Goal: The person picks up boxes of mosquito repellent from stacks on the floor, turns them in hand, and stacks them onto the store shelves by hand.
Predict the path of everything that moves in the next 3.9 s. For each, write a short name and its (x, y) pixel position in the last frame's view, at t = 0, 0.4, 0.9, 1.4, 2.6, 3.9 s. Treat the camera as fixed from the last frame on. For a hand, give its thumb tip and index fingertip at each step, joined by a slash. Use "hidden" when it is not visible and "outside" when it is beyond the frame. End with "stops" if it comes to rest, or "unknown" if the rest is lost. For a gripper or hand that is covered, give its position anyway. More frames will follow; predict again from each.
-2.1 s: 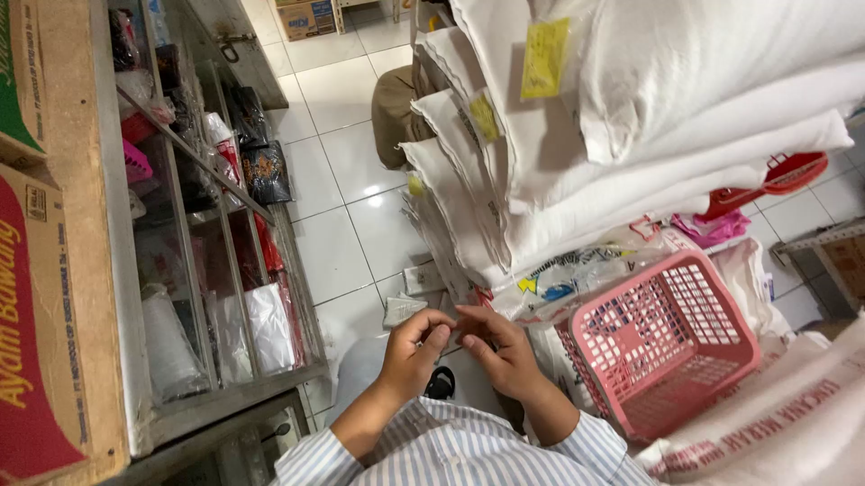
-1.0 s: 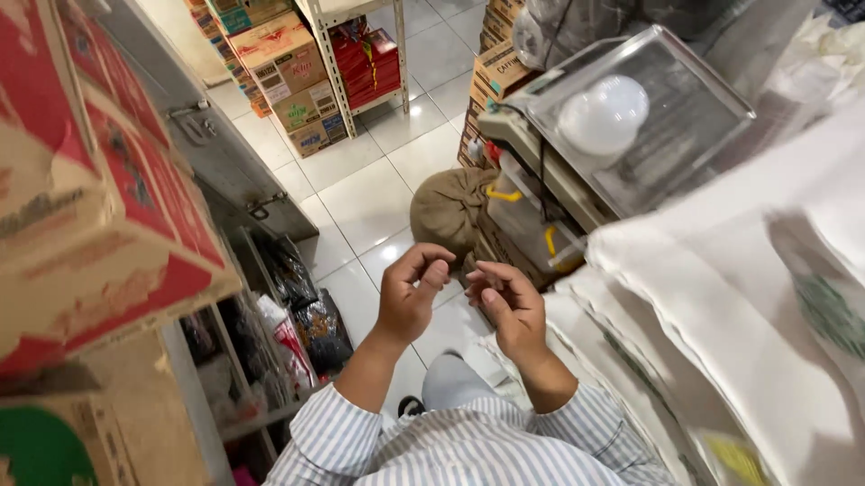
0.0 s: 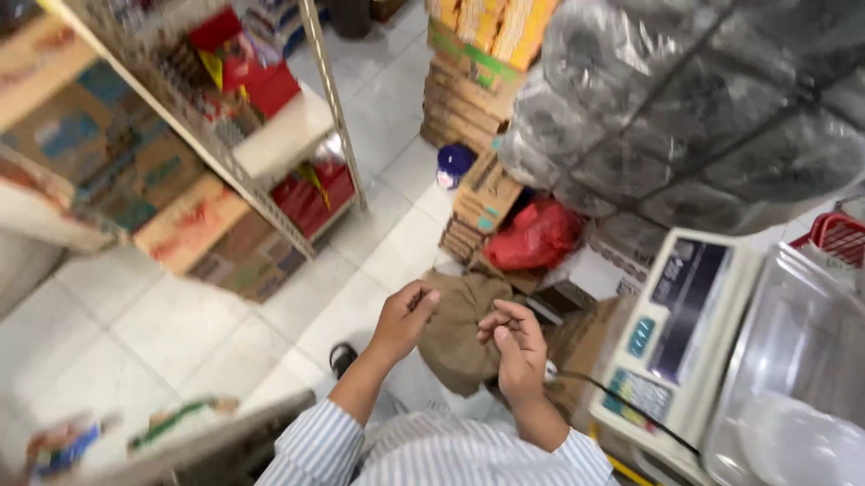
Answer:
left hand: (434, 297)/(436, 302) (323, 200)/(333, 208) (390, 59)/(396, 65) outside outside outside
right hand: (500, 332)/(498, 307) (421, 222)/(421, 203) (449, 78)/(451, 67) (500, 31)/(505, 22) outside outside

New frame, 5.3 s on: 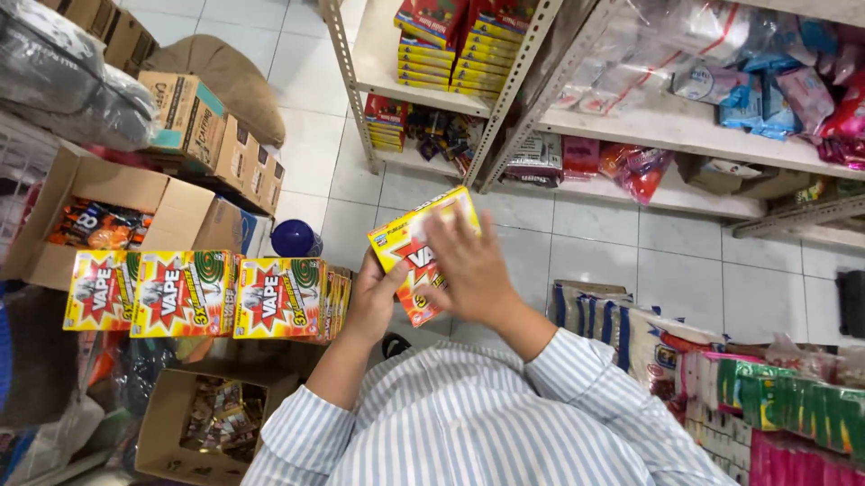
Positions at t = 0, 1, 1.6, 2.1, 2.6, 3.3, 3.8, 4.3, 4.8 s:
yellow VAPE mosquito coil box: (424, 254) (476, 195) (530, 113) outside outside outside outside outside outside
left hand: (401, 262)/(401, 236) (457, 187)/(481, 159) (474, 120)/(443, 103) (451, 36)/(421, 10) outside outside outside outside outside
right hand: (414, 291)/(432, 221) (482, 220)/(507, 140) (546, 141)/(541, 94) outside outside outside outside outside outside

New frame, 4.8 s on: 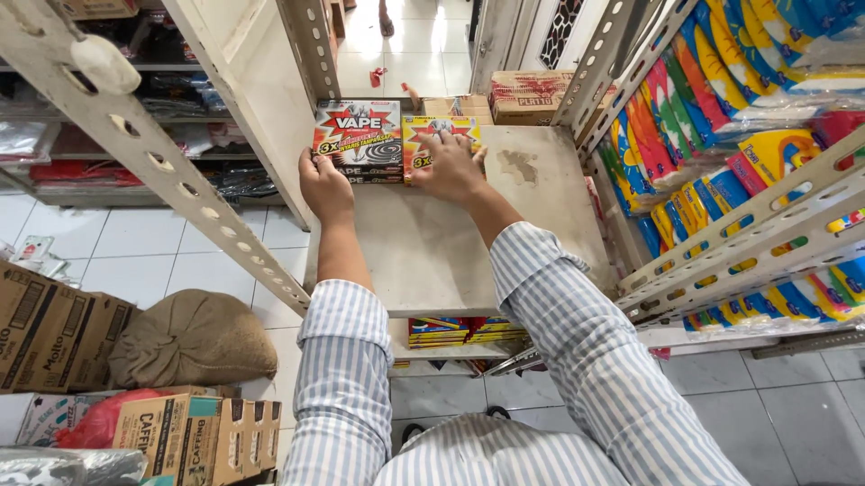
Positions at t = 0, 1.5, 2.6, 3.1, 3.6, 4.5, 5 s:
yellow VAPE mosquito coil box: (439, 146) (441, 168) stops
left hand: (316, 155)/(310, 147) (416, 244)/(367, 210) outside outside outside outside outside
right hand: (413, 177)/(421, 136) (422, 238)/(402, 206) outside outside outside outside outside

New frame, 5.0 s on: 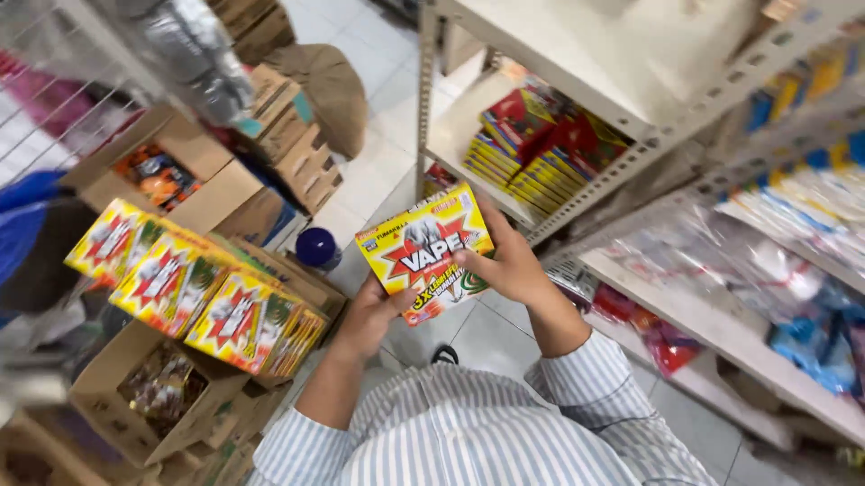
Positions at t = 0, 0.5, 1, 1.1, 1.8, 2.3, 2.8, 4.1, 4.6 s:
yellow VAPE mosquito coil box: (427, 252) (509, 240) (502, 237) (514, 243) (676, 337) outside (805, 285) (804, 357) (862, 384)
left hand: (414, 291)/(410, 257) (450, 269)/(487, 219) (432, 229)/(497, 222) (444, 227)/(499, 226) (653, 335)/(667, 331) (737, 297)/(726, 282) (690, 257)/(690, 252) (691, 343)/(679, 324) (731, 355)/(719, 339)
right hand: (458, 257)/(467, 214) (476, 333)/(500, 255) (456, 283)/(519, 217) (443, 292)/(499, 223) (675, 311)/(671, 304) outside (763, 306)/(761, 253) (843, 373)/(820, 320) (789, 336)/(753, 281)

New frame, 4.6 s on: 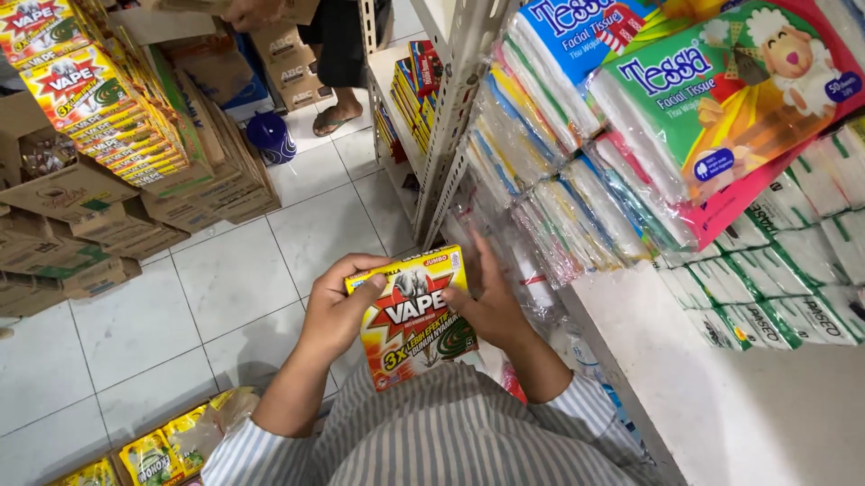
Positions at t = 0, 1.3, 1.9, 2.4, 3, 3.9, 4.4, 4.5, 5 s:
yellow VAPE mosquito coil box: (412, 315) (438, 275) (407, 253) (313, 88) outside outside hidden hidden hidden
left hand: (383, 277)/(390, 263) (398, 238)/(422, 242) (378, 256)/(386, 237) (225, 98)/(262, 105) (141, 17)/(194, 49) (202, 41)/(226, 57) (131, 85)/(147, 91) (90, 97)/(98, 98) (58, 107)/(66, 107)
right hand: (447, 290)/(462, 235) (485, 307)/(465, 265) (450, 260)/(443, 240) (345, 111)/(363, 89) outside outside outside outside (113, 85)/(130, 92)

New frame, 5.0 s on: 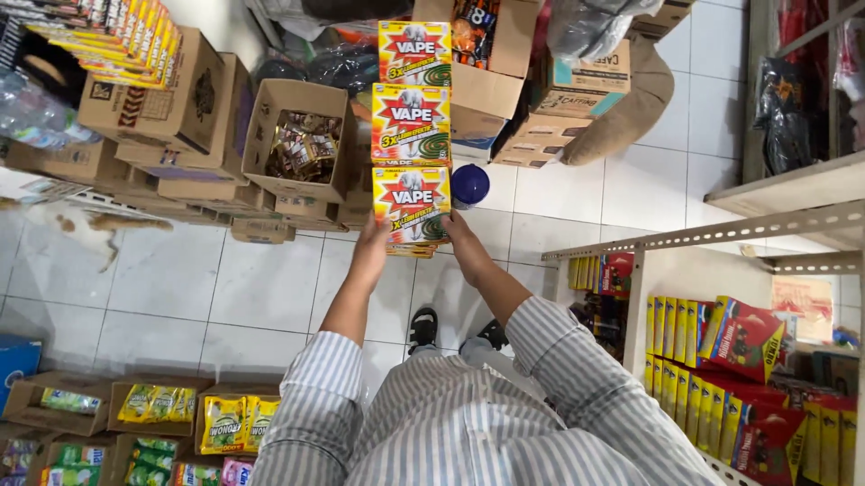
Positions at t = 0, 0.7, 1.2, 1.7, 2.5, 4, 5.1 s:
yellow VAPE mosquito coil box: (412, 205) (430, 235) (493, 255) (467, 290) (473, 261) (654, 277) outside
left hand: (390, 220)/(387, 206) (402, 263)/(392, 242) (457, 280)/(458, 245) (450, 313)/(450, 278) (428, 266)/(466, 274) (600, 262)/(597, 235) (626, 238)/(628, 247)
right hand: (444, 219)/(441, 208) (471, 264)/(475, 232) (421, 333)/(438, 252) (491, 307)/(526, 227) (437, 381)/(422, 333) (682, 343)/(717, 295) outside

